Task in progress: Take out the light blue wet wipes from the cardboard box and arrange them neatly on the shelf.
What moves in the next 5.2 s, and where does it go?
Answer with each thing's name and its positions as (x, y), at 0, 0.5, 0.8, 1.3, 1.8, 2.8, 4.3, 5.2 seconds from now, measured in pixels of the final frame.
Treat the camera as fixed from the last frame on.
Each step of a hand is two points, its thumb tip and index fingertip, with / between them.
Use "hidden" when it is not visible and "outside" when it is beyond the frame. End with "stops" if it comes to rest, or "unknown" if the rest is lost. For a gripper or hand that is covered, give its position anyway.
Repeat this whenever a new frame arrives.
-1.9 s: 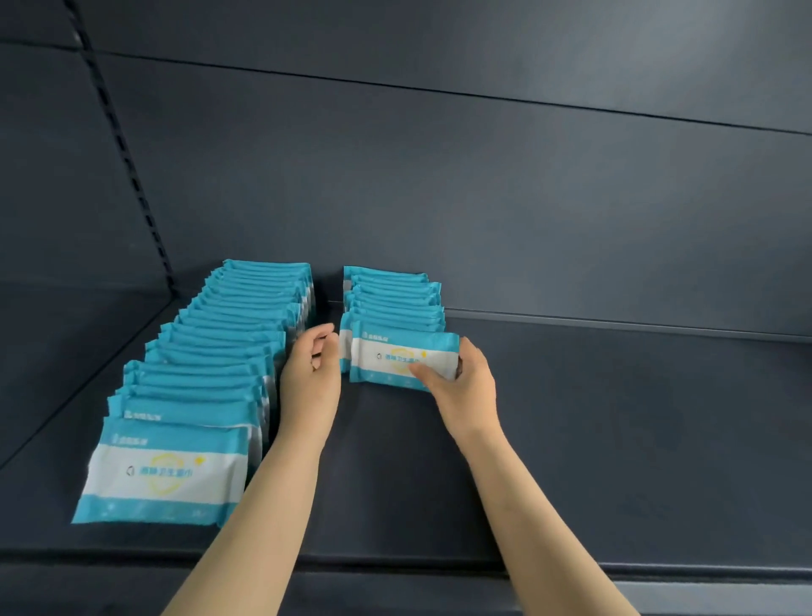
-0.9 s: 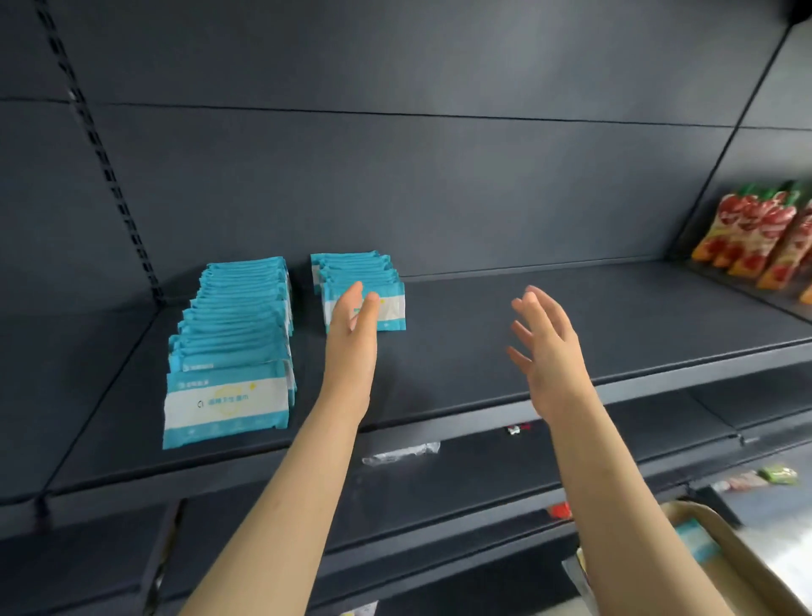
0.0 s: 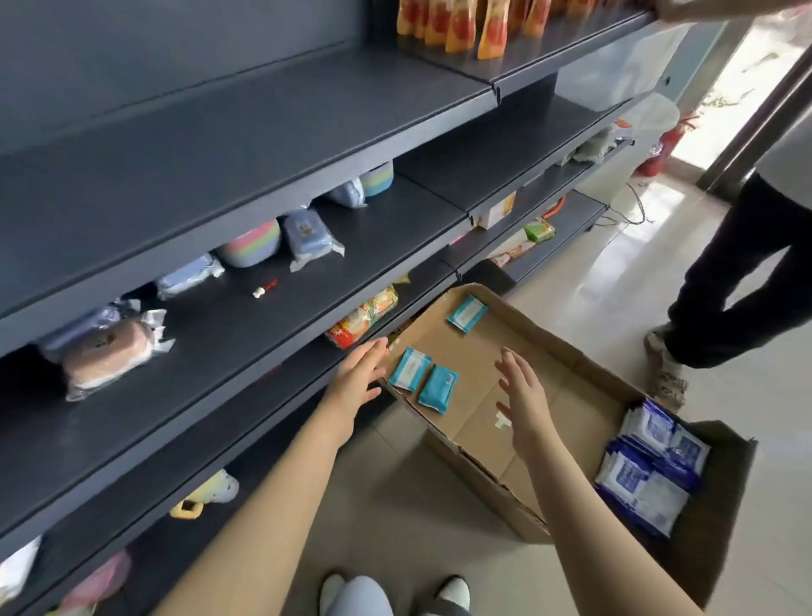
light blue wet wipes pack: (410, 370) (410, 370) (410, 370) (419, 373) (427, 355) (295, 263) outside outside
light blue wet wipes pack: (438, 389) (438, 389) (438, 389) (441, 389) (477, 366) (414, 230) outside outside
left hand: (383, 340)/(388, 338) (421, 342)/(418, 345) (420, 356)/(408, 353) (415, 375)/(405, 367) (427, 357)/(422, 354) (283, 266)/(276, 260) outside outside
right hand: (504, 351)/(501, 347) (483, 360)/(483, 364) (455, 374)/(461, 380) (447, 389)/(453, 389) (487, 368)/(486, 361) (416, 202)/(389, 228) outside outside

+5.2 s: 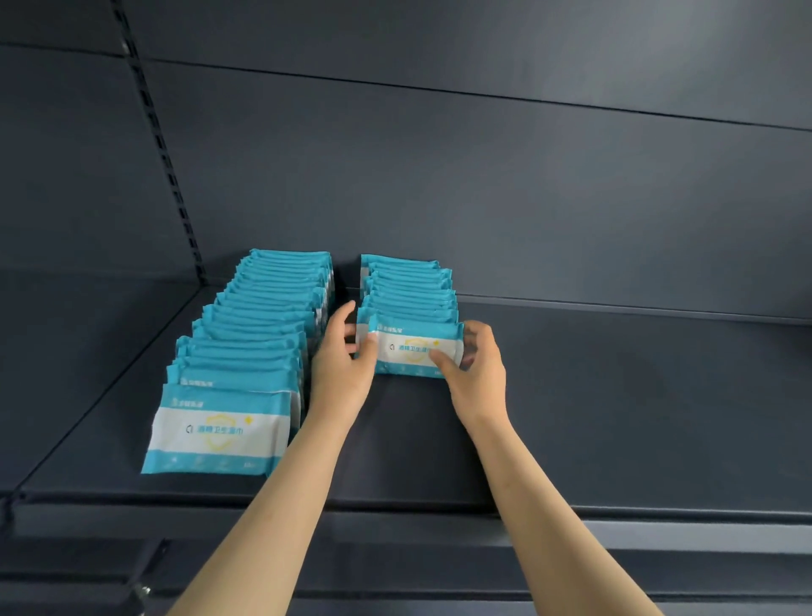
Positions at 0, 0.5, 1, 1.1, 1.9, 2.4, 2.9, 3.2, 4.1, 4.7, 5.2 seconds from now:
left hand: (371, 333)/(354, 300) (377, 347)/(366, 304) (362, 308)/(337, 264) (361, 326)/(343, 281) outside outside outside outside outside outside outside
right hand: (434, 349)/(457, 326) (428, 353)/(452, 335) (519, 312)/(522, 300) (552, 348)/(557, 330) outside outside outside outside outside outside outside

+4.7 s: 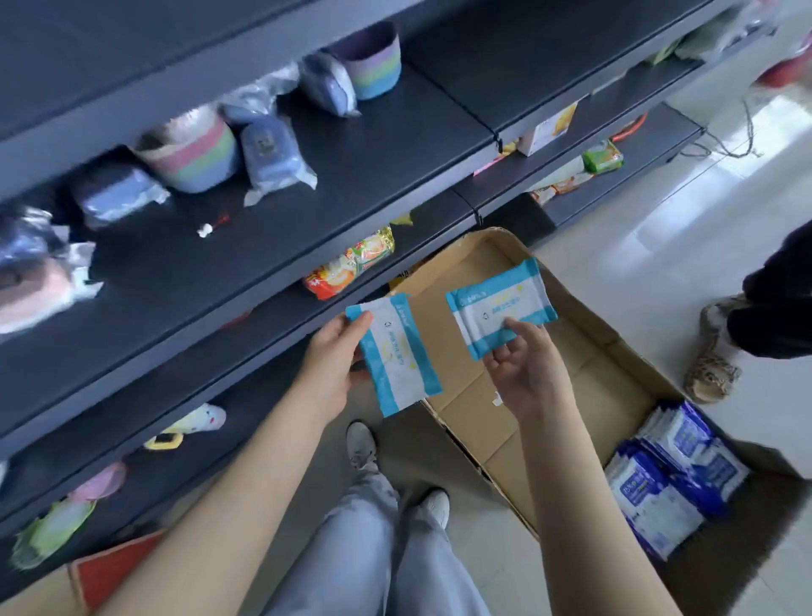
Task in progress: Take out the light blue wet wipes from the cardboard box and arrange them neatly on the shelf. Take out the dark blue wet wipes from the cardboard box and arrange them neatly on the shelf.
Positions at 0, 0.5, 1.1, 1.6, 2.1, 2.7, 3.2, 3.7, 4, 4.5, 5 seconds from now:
light blue wet wipes pack: (395, 353) outside outside outside outside hidden hidden hidden hidden hidden hidden
light blue wet wipes pack: (501, 309) (165, 235) outside outside outside outside outside stops
left hand: (371, 313)/(377, 313) outside outside outside outside outside unknown
right hand: (502, 315)/(506, 305) (166, 256)/(192, 231) outside outside outside outside outside (261, 442)/(316, 393) (591, 606)/(598, 567) (723, 591)/(707, 582) (694, 521)/(695, 527)

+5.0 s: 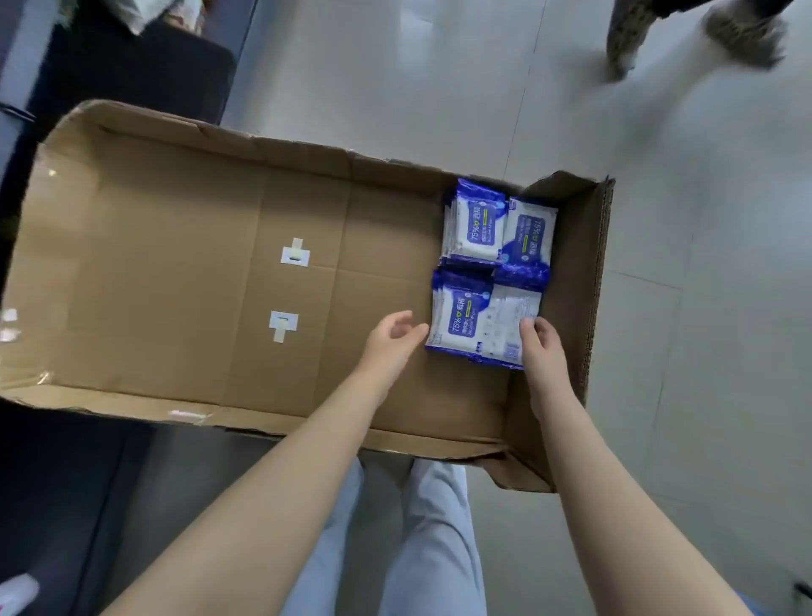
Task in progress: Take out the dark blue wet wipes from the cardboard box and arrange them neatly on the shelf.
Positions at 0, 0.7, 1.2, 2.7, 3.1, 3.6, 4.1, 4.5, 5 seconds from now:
dark blue wet wipes pack: (461, 312) (448, 318) (378, 333) hidden hidden hidden hidden hidden hidden
left hand: (425, 323)/(415, 313) (427, 322)/(421, 325) (355, 346)/(348, 346) unknown
right hand: (522, 318)/(533, 316) (502, 332)/(517, 326) (526, 347)/(536, 334) unknown

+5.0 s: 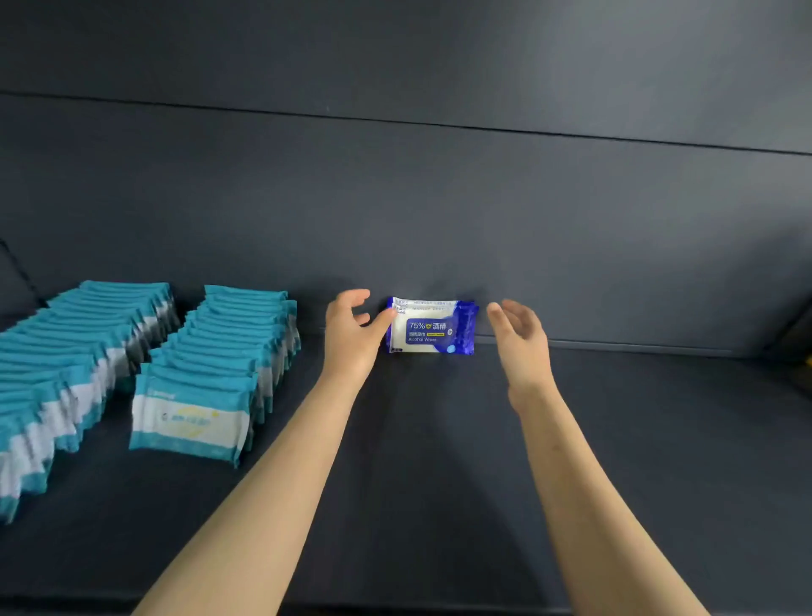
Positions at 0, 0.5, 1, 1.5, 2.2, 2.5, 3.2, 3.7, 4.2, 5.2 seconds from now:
dark blue wet wipes pack: outside outside outside outside outside outside outside hidden outside (422, 335)
dark blue wet wipes pack: hidden hidden hidden hidden hidden hidden hidden hidden outside (476, 372)
left hand: (390, 308)/(370, 290) (334, 551)/(350, 492) outside unknown
right hand: (492, 305)/(499, 299) outside unknown

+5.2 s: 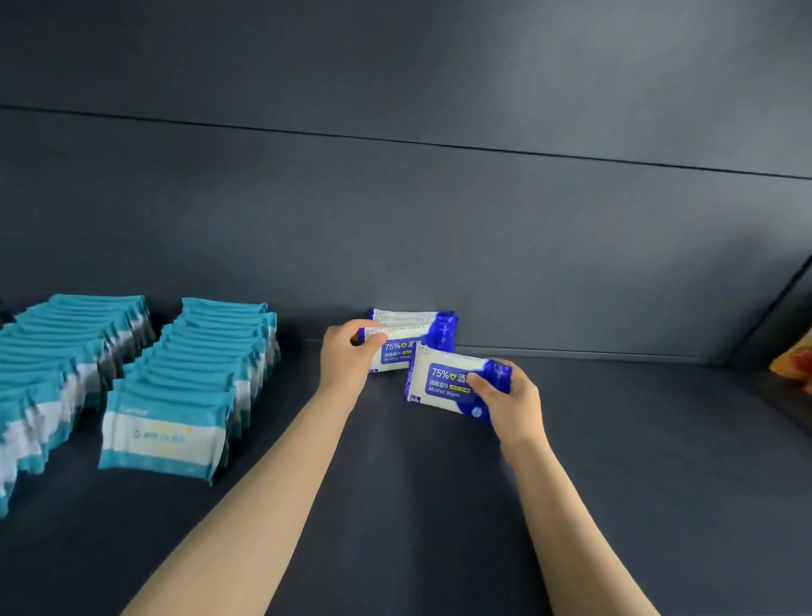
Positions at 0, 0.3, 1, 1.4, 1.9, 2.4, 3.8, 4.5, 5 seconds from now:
dark blue wet wipes pack: (403, 347) (405, 325) hidden hidden hidden hidden hidden hidden hidden
dark blue wet wipes pack: (457, 382) (431, 360) (416, 351) (422, 340) stops
left hand: (382, 335)/(380, 328) (363, 325)/(355, 319) (380, 345)/(370, 325) (344, 342)/(326, 313) outside outside outside unknown
right hand: (470, 370)/(482, 364) (444, 349)/(455, 336) (424, 345)/(449, 329) (489, 345)/(495, 330) outside unknown

